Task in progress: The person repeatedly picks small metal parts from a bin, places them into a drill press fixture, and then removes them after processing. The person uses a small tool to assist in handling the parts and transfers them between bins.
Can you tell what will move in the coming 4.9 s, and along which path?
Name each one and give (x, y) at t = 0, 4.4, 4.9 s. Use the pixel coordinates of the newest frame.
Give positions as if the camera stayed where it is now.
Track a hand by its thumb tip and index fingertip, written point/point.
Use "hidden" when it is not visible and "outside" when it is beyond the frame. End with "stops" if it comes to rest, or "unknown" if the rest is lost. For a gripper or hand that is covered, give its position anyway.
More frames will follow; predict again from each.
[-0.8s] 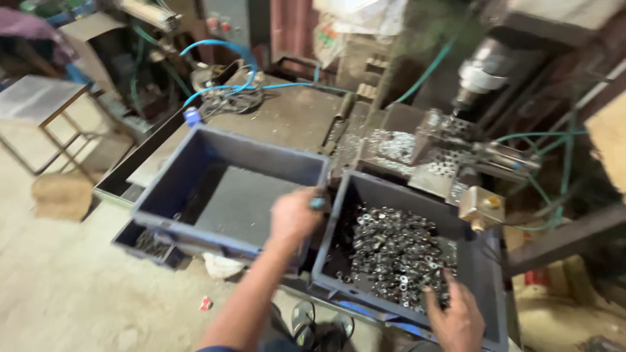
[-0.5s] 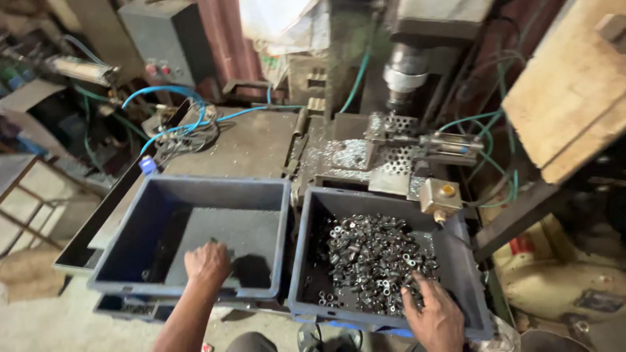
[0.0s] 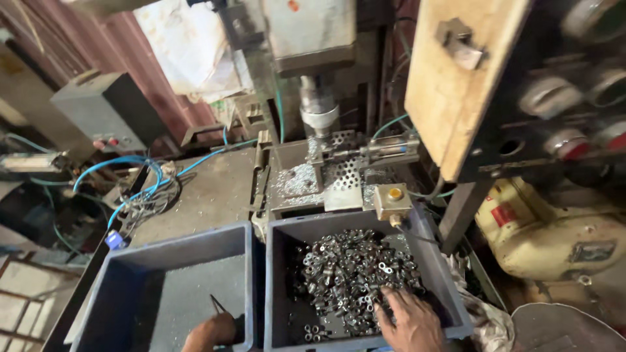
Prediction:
thin metal tool with light-blue handle: (221, 312) hidden outside
right hand: (379, 307)/(385, 285) (271, 279)/(273, 277) (270, 279)/(272, 279)

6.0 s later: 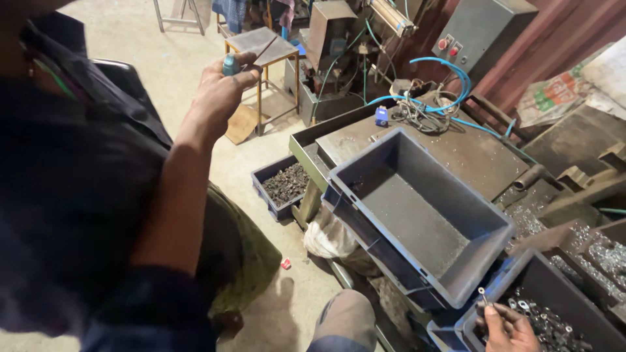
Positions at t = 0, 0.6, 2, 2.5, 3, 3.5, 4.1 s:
thin metal tool with light-blue handle: (243, 65) (336, 87) outside outside outside (507, 341) (497, 339)
small metal eyelet part: (484, 297) (481, 301) outside outside outside outside outside
left hand: (255, 75)/(254, 58) (340, 105)/(344, 95) outside outside outside/(521, 348) outside/(507, 336) (484, 351)/(497, 334)
right hand: (490, 305)/(492, 305) (489, 315)/(494, 310) outside outside outside outside outside

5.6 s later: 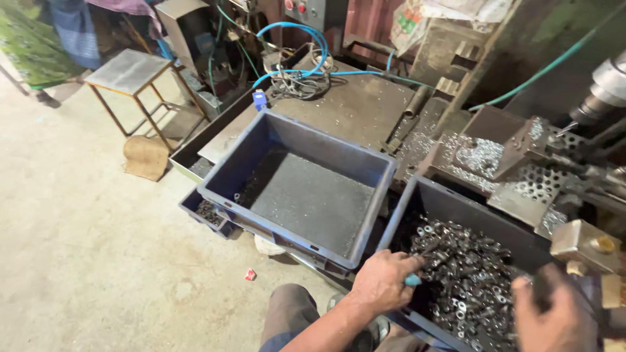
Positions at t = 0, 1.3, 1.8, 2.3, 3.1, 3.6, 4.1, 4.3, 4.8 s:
thin metal tool with light-blue handle: (419, 264) hidden hidden (302, 175) (329, 298) (154, 331) outside outside outside
small metal eyelet part: (238, 197) hidden hidden (318, 184) (347, 302) (325, 205) (365, 251) (369, 246) (380, 240)
left hand: (414, 280)/(419, 261) (263, 179)/(260, 185) (265, 178)/(262, 183) (319, 190)/(315, 184) (335, 337)/(334, 314) (171, 323)/(177, 313) outside outside outside

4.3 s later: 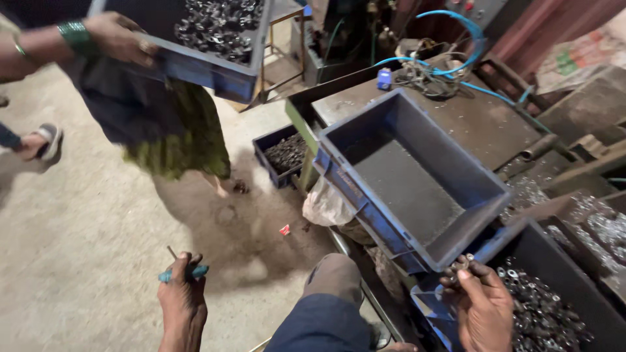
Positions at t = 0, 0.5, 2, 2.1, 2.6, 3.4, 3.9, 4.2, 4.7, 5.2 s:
thin metal tool with light-blue handle: (181, 267) (187, 258) hidden hidden hidden (162, 238) (195, 221) (271, 237) (387, 248) outside
small metal eyelet part: (467, 263) (469, 263) (459, 263) (459, 263) (456, 261) (464, 254) (461, 252) (464, 253) outside outside
left hand: (183, 255)/(187, 256) (187, 248)/(191, 246) outside outside outside (175, 224)/(176, 215) (217, 217)/(218, 211) (291, 231)/(289, 222) (391, 261)/(392, 244) outside
right hand: (464, 273)/(465, 263) (464, 269)/(469, 259) (454, 269)/(459, 261) (454, 270)/(459, 261) (451, 268)/(456, 261) (459, 256)/(471, 248) (457, 253)/(471, 243) (458, 255)/(467, 245) outside outside

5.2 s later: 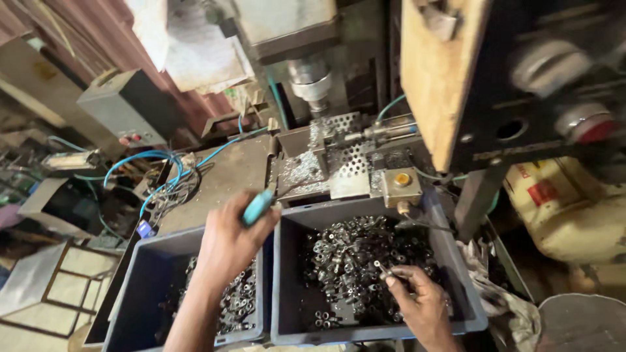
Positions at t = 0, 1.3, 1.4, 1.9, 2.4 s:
thin metal tool with light-blue handle: (267, 200) (297, 255) stops
small metal eyelet part: (381, 268) (360, 228) (348, 201) (350, 155) (344, 146)
left hand: (275, 215)/(261, 209) (299, 264)/(296, 251) (299, 272)/(297, 256) stops
right hand: (391, 280)/(392, 271) (372, 234)/(370, 232) (359, 203)/(356, 203) (356, 156)/(356, 154) (347, 145)/(348, 144)

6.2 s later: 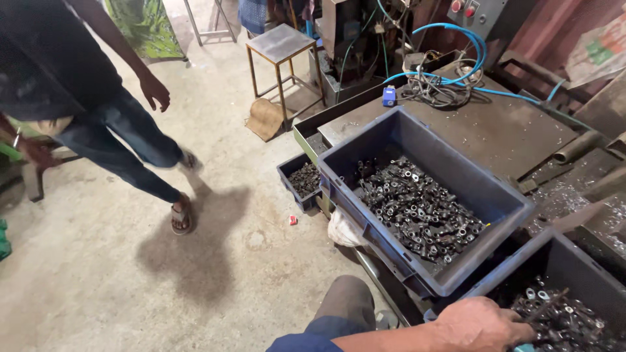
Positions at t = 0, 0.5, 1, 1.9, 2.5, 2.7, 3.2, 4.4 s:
thin metal tool with light-blue handle: (523, 328) (522, 323) (515, 340) (609, 306) outside outside outside (557, 301)
left hand: (506, 346)/(522, 340) (504, 346)/(519, 339) outside/(512, 341) (611, 319)/(624, 306) outside outside outside (546, 310)/(565, 300)

